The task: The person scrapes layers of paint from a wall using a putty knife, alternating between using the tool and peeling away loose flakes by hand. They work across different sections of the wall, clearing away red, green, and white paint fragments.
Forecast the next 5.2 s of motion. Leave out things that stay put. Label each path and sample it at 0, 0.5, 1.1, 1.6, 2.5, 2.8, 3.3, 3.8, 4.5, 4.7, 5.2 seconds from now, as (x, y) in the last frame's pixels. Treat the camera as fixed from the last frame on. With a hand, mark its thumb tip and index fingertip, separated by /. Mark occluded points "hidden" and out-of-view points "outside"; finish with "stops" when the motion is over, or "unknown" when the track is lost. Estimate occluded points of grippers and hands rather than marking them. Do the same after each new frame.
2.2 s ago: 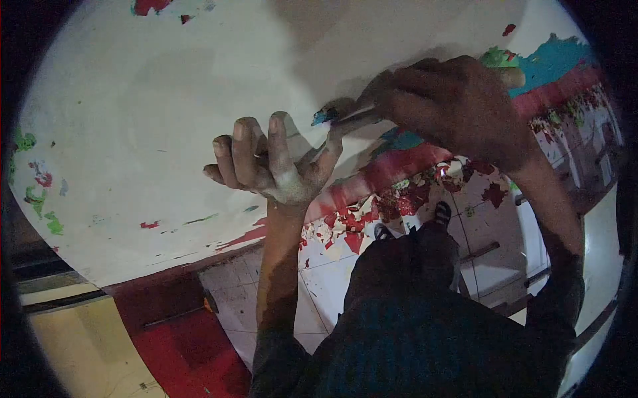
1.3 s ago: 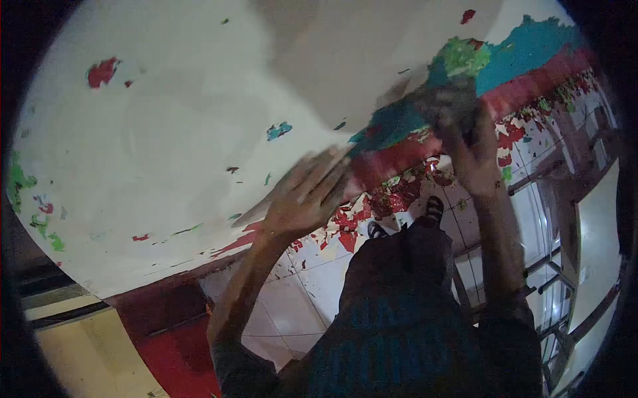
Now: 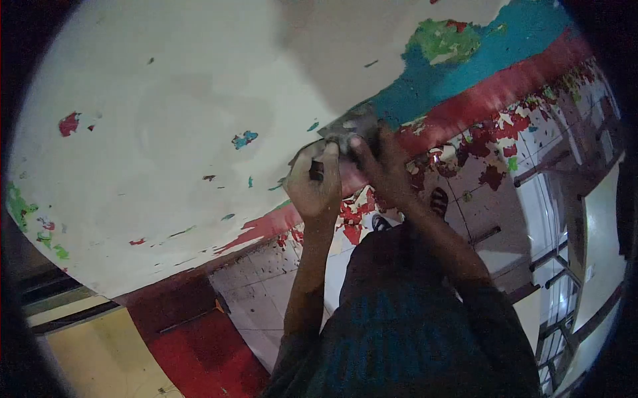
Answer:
metal putty knife with wooden handle: (355, 136) (350, 132) (362, 117) (323, 175) (307, 182) (305, 184) (313, 174) (277, 176) (289, 173) stops
left hand: (328, 149)/(326, 145) (325, 139)/(331, 154) (327, 157)/(326, 155) (307, 180)/(313, 178) (290, 192)/(299, 188) (294, 191)/(302, 191) (301, 188)/(305, 189) (264, 187)/(274, 184) (276, 187)/(286, 184) (277, 189)/(286, 186) (274, 183)/(287, 179)
right hand: (353, 142)/(357, 132) (347, 135)/(351, 123) (362, 121)/(365, 113) (323, 179)/(328, 171) (300, 189)/(308, 181) (303, 191)/(312, 182) (313, 181)/(318, 175) (279, 185)/(290, 179) (286, 184)/(299, 174) (287, 185)/(300, 175) (288, 180)/(300, 169)

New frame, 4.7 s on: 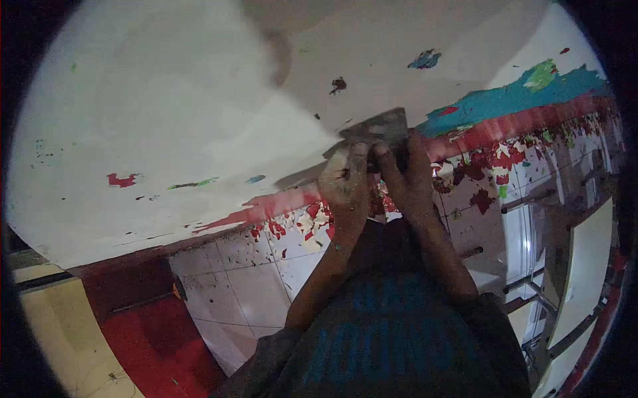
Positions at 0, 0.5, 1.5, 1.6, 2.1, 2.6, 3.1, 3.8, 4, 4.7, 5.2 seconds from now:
metal putty knife with wooden handle: (381, 135) (390, 130) (397, 126) (392, 129) (386, 130) (352, 164) (325, 194) (304, 188) (309, 187) (296, 188) (297, 188)
left hand: (360, 150)/(363, 152) (368, 140)/(379, 141) (369, 146)/(371, 144) (364, 147)/(370, 149) (362, 148)/(364, 148) (343, 177)/(345, 177) (297, 206)/(305, 198) (284, 234)/(292, 232) (294, 243)/(301, 241) (305, 251)/(311, 249) (278, 214)/(287, 206)
right hand: (379, 148)/(391, 142) (392, 140)/(400, 133) (397, 137)/(405, 128) (392, 138)/(402, 128) (380, 142)/(393, 130) (358, 179)/(363, 165) (328, 207)/(334, 196) (304, 194)/(309, 183) (302, 194)/(307, 183) (297, 198)/(301, 183) (302, 199)/(308, 190)

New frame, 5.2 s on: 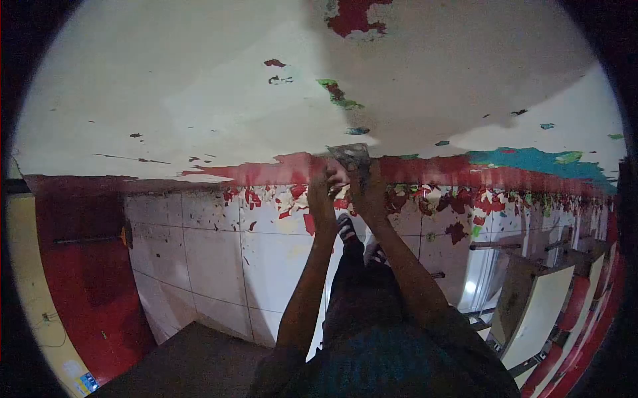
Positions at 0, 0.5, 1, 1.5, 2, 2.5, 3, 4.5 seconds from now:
metal putty knife with wooden handle: (352, 159) (345, 152) (339, 148) (334, 147) (334, 143) (339, 146) (350, 146) (351, 146)
left hand: (324, 178)/(331, 173) (340, 164)/(356, 155) (363, 158)/(367, 148) (362, 160)/(367, 148) (373, 156)/(374, 145) (356, 157)/(370, 146) (349, 158)/(370, 142) (346, 161)/(363, 154)
right hand: (354, 172)/(361, 165) (352, 166)/(358, 155) (347, 169)/(344, 145) (355, 164)/(357, 147) (361, 172)/(360, 152) (359, 175)/(353, 149) (367, 174)/(363, 150) (358, 169)/(355, 148)

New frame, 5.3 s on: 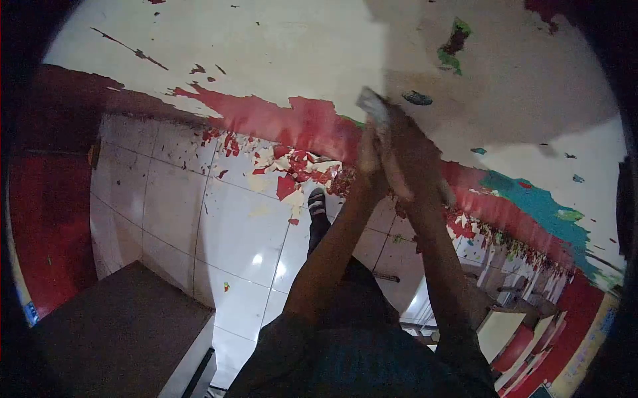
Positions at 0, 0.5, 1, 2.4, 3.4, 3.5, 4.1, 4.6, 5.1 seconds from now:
metal putty knife with wooden handle: (377, 109) (426, 205) hidden (590, 224) (592, 224) (602, 225) (596, 225) stops
left hand: (366, 135)/(377, 125) (383, 198)/(390, 184) (555, 367)/(557, 364) (590, 225)/(582, 217) (596, 221)/(587, 215) (605, 226)/(597, 223) (602, 226)/(594, 217) stops
right hand: (388, 134)/(391, 111) (426, 219)/(433, 205) (414, 284)/(407, 278) (586, 245)/(587, 232) (593, 235)/(589, 224) (599, 240)/(595, 227) (593, 237)/(589, 225) stops

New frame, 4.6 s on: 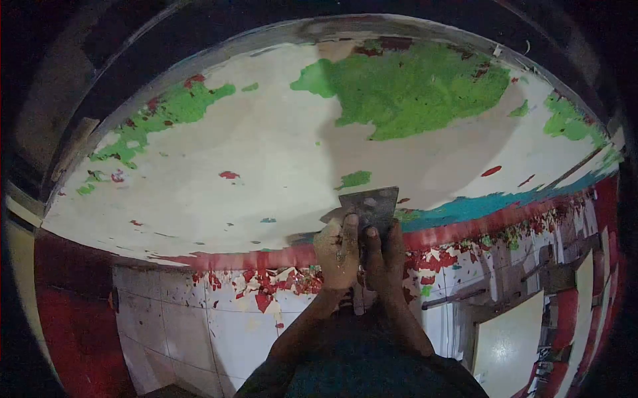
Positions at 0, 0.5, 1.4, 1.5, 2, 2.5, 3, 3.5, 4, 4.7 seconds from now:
metal putty knife with wooden handle: (370, 213) (370, 213) (369, 213) (368, 210) (366, 208) (373, 211) (379, 208) (384, 205) (385, 206) (388, 198)
left hand: (350, 213)/(354, 212) (351, 213)/(356, 210) (350, 215)/(354, 211) (350, 214)/(351, 208) (346, 212)/(350, 210) (355, 212)/(358, 210) (360, 206)/(361, 201) (365, 205)/(364, 205) (370, 211)/(365, 206) (368, 209)/(369, 205)
right hand: (373, 230)/(374, 220) (372, 229)/(377, 219) (373, 231)/(376, 221) (370, 228)/(375, 219) (366, 227)/(371, 218) (368, 236)/(379, 218) (370, 231)/(378, 212) (380, 224)/(381, 211) (382, 232)/(391, 218) (390, 220)/(391, 209)

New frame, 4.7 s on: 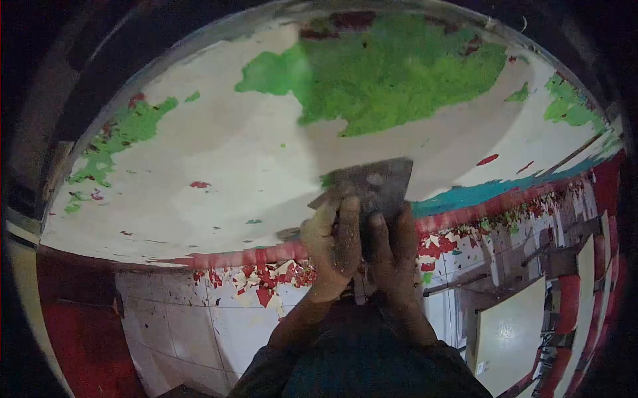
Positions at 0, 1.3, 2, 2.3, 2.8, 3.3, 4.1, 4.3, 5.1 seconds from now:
metal putty knife with wooden handle: (374, 194) (369, 202) (363, 203) (362, 203) (360, 206) (357, 207) (361, 208) (365, 207) (358, 205)
left hand: (352, 208)/(354, 202) (348, 210)/(349, 206) (340, 210)/(344, 208) (341, 212)/(345, 210) (338, 214)/(343, 216) (338, 214)/(340, 213) (342, 211)/(344, 214) (344, 214)/(345, 216) (339, 208)/(343, 207)
right hand: (377, 218)/(379, 205) (368, 224)/(372, 211) (363, 225)/(367, 210) (361, 227)/(367, 213) (359, 230)/(363, 216) (358, 228)/(365, 210) (362, 228)/(370, 213) (363, 230)/(371, 216) (360, 227)/(365, 211)

